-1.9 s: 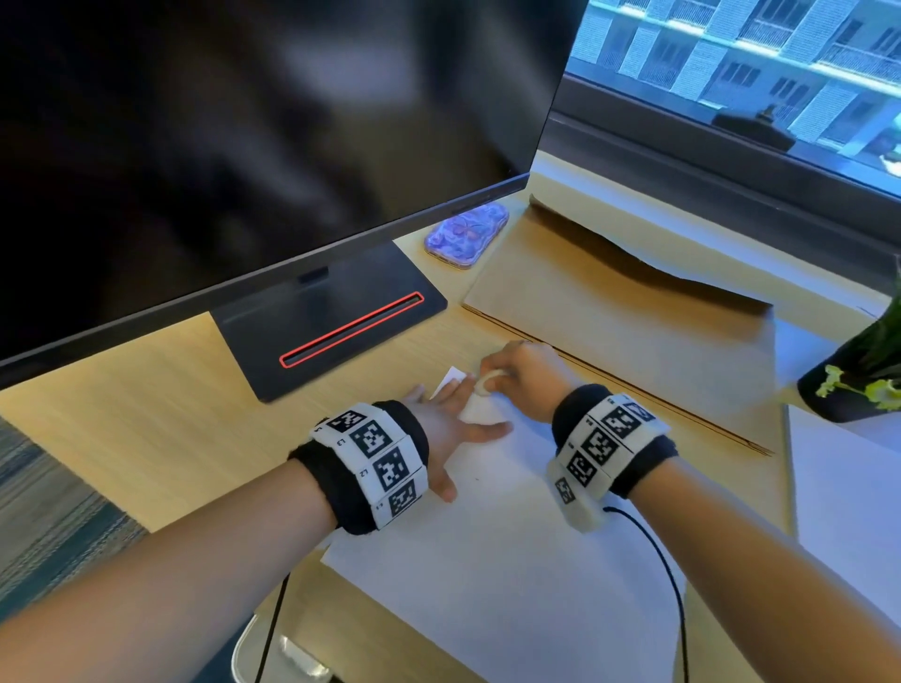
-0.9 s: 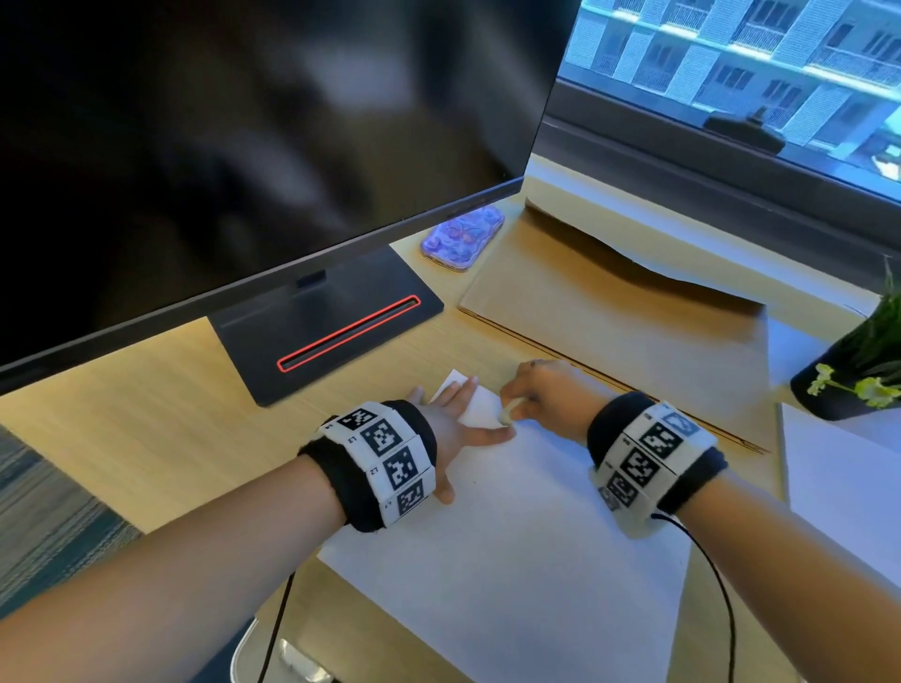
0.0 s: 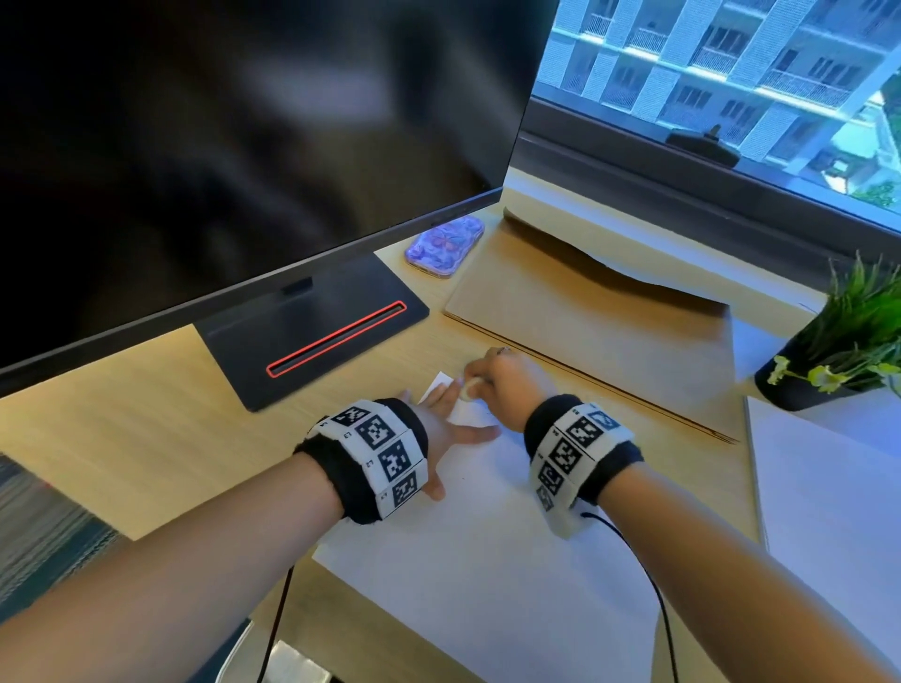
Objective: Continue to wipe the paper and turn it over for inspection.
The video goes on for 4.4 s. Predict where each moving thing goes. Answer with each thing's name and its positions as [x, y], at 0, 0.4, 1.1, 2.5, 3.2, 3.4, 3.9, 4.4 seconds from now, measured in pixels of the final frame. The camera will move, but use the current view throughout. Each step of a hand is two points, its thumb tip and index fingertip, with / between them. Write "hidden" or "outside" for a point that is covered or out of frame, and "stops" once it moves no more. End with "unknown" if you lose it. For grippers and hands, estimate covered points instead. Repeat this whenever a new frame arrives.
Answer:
white eraser: [469, 387] [511, 382] [442, 462] [431, 459] [434, 450] [431, 427] [431, 428] [418, 455]
left hand: [436, 496]/[495, 424] [445, 456]/[485, 385] [412, 488]/[447, 384] [413, 489]/[437, 377] [414, 491]/[437, 375] [412, 491]/[441, 375] [415, 483]/[439, 375] [405, 482]/[433, 380]
right hand: [476, 381]/[467, 387] [502, 375]/[503, 382] [442, 453]/[439, 458] [431, 451]/[434, 465] [433, 436]/[436, 448] [435, 416]/[433, 421] [430, 423]/[429, 428] [416, 440]/[415, 451]

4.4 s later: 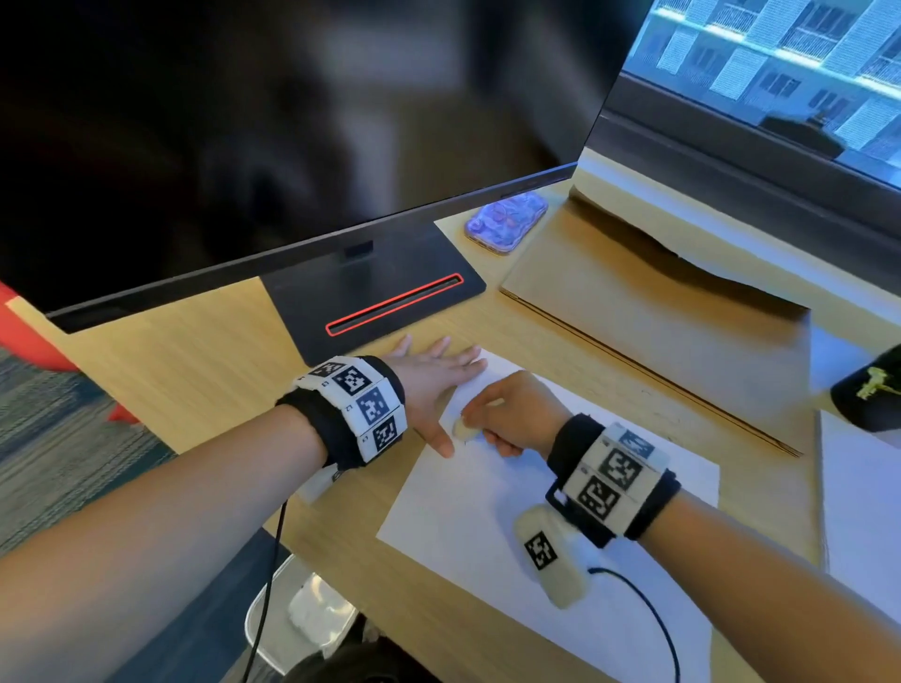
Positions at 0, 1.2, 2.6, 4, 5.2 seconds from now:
white eraser: [466, 428] [475, 399] [495, 390] [625, 453] [622, 453]
left hand: [450, 453]/[485, 356] [446, 455]/[482, 356] [445, 459]/[482, 357] [484, 452]/[463, 368] [565, 456]/[549, 389]
right hand: [465, 413]/[463, 424] [481, 391]/[476, 401] [499, 375]/[495, 387] [632, 444]/[613, 447] [628, 442]/[608, 444]

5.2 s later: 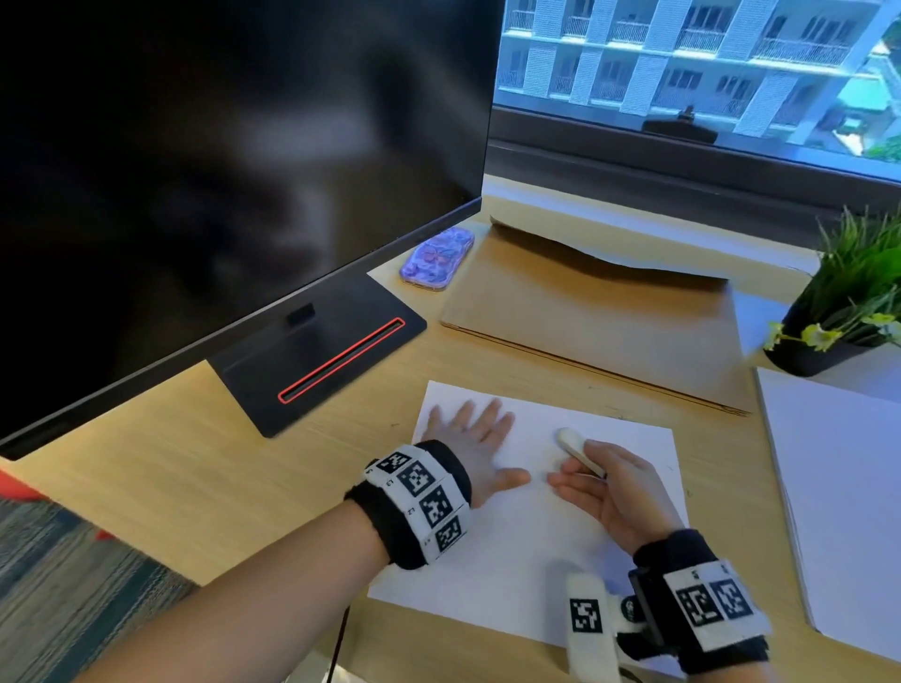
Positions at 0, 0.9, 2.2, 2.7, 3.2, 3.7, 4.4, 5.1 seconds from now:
white sheet of paper: [538, 507] [563, 483] [614, 329] [580, 434] [573, 441] stops
white eraser: [579, 451] [712, 468] [728, 371] [678, 398] [640, 392] [490, 478] [489, 503] [484, 518]
left hand: [526, 466]/[503, 406] [489, 387]/[491, 381] [481, 381]/[493, 363] [477, 441]/[475, 357] [476, 486]/[513, 419] [483, 459]/[509, 413] [500, 462]/[523, 394] [499, 464]/[523, 394]
right hand: [582, 440]/[564, 445] [679, 460]/[676, 458] [687, 369]/[696, 365] [651, 405]/[657, 422] [623, 394]/[633, 407] [485, 474]/[486, 472] [479, 501]/[478, 490] [472, 514]/[472, 508]

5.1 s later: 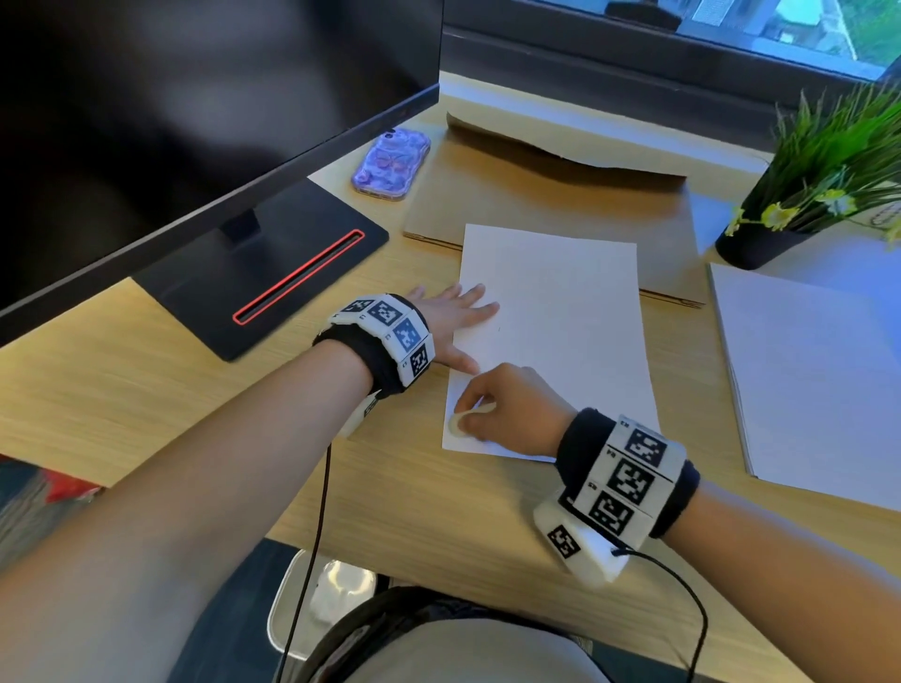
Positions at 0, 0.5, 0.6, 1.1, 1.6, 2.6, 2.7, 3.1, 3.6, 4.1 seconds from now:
white eraser: [466, 418] [465, 403] [458, 425] [480, 386] [470, 415] [479, 385] [484, 383] [472, 406] [465, 420] [485, 383]
right hand: [454, 415]/[453, 411] [454, 399]/[450, 393] [448, 419]/[445, 414] [466, 387]/[464, 382] [464, 408]/[454, 403] [464, 385]/[460, 381] [469, 382]/[467, 377] [461, 401]/[455, 398] [458, 411]/[448, 406] [474, 383]/[468, 381]

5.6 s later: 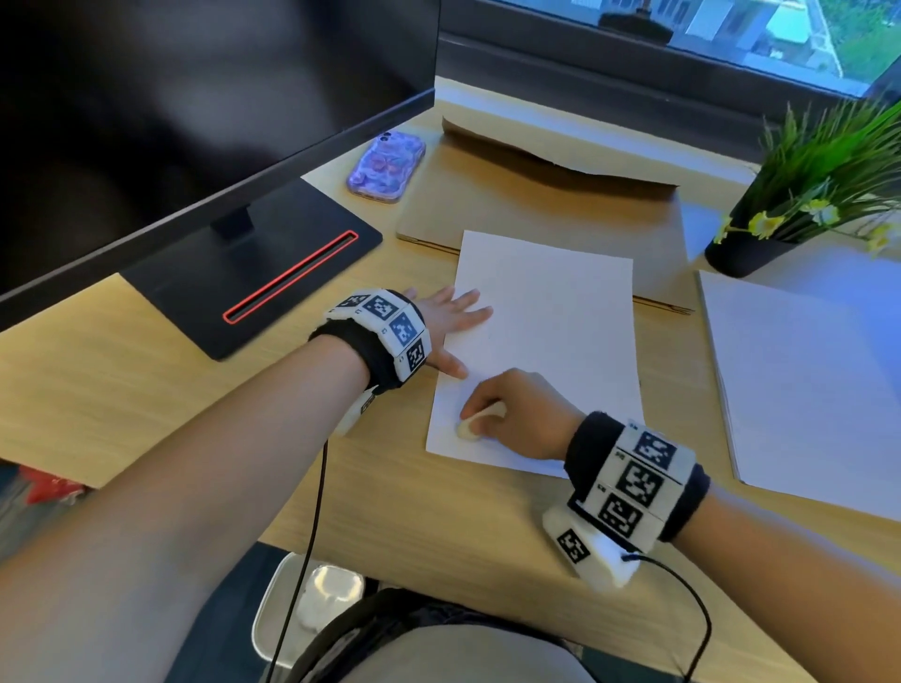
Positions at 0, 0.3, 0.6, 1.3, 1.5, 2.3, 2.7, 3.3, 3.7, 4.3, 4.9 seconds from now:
white eraser: [477, 423] [476, 421] [487, 396] [458, 375] [449, 407] [454, 381] [493, 364] [584, 370] [582, 370] [528, 388] [523, 431]
left hand: [465, 376]/[486, 307] [464, 374]/[486, 305] [463, 339]/[487, 307] [459, 335]/[486, 308] [459, 338]/[486, 309] [460, 337]/[485, 309] [466, 339]/[490, 307] [456, 424]/[499, 336] [488, 392]/[506, 331] [480, 449]/[532, 341] [478, 452]/[532, 342]
right hand: [470, 418]/[462, 416] [468, 417]/[462, 415] [479, 394]/[473, 390] [454, 372]/[447, 373] [444, 395]/[437, 393] [448, 376]/[443, 377] [489, 360]/[488, 361] [585, 353]/[580, 366] [581, 350]/[575, 367] [515, 381]/[515, 373] [512, 424]/[500, 422]

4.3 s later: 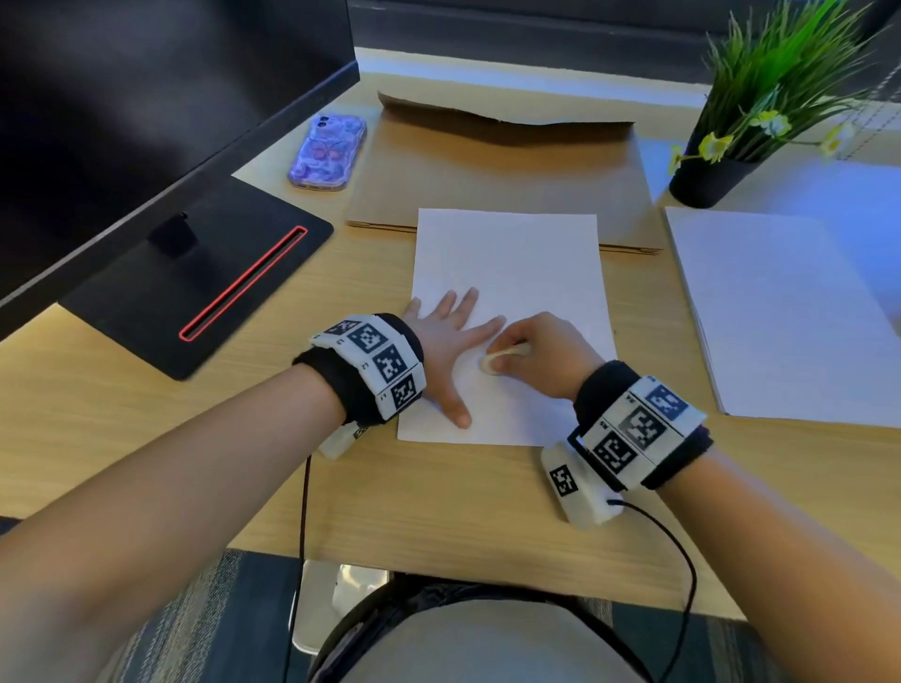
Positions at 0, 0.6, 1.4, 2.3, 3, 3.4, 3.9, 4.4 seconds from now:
white eraser: [501, 358] [502, 401] [501, 389] [496, 370] [509, 386] [534, 381] [586, 345] [584, 347]
left hand: [463, 425]/[501, 309] [461, 429]/[501, 310] [461, 428]/[500, 310] [461, 427]/[500, 311] [459, 430]/[500, 310] [468, 411]/[497, 312] [514, 350]/[540, 329] [474, 329]/[498, 314]
right hand: [486, 353]/[487, 345] [489, 396]/[478, 396] [494, 386]/[481, 387] [489, 371]/[479, 374] [501, 383]/[490, 383] [523, 381]/[513, 382] [581, 323]/[571, 331] [579, 327]/[569, 334]

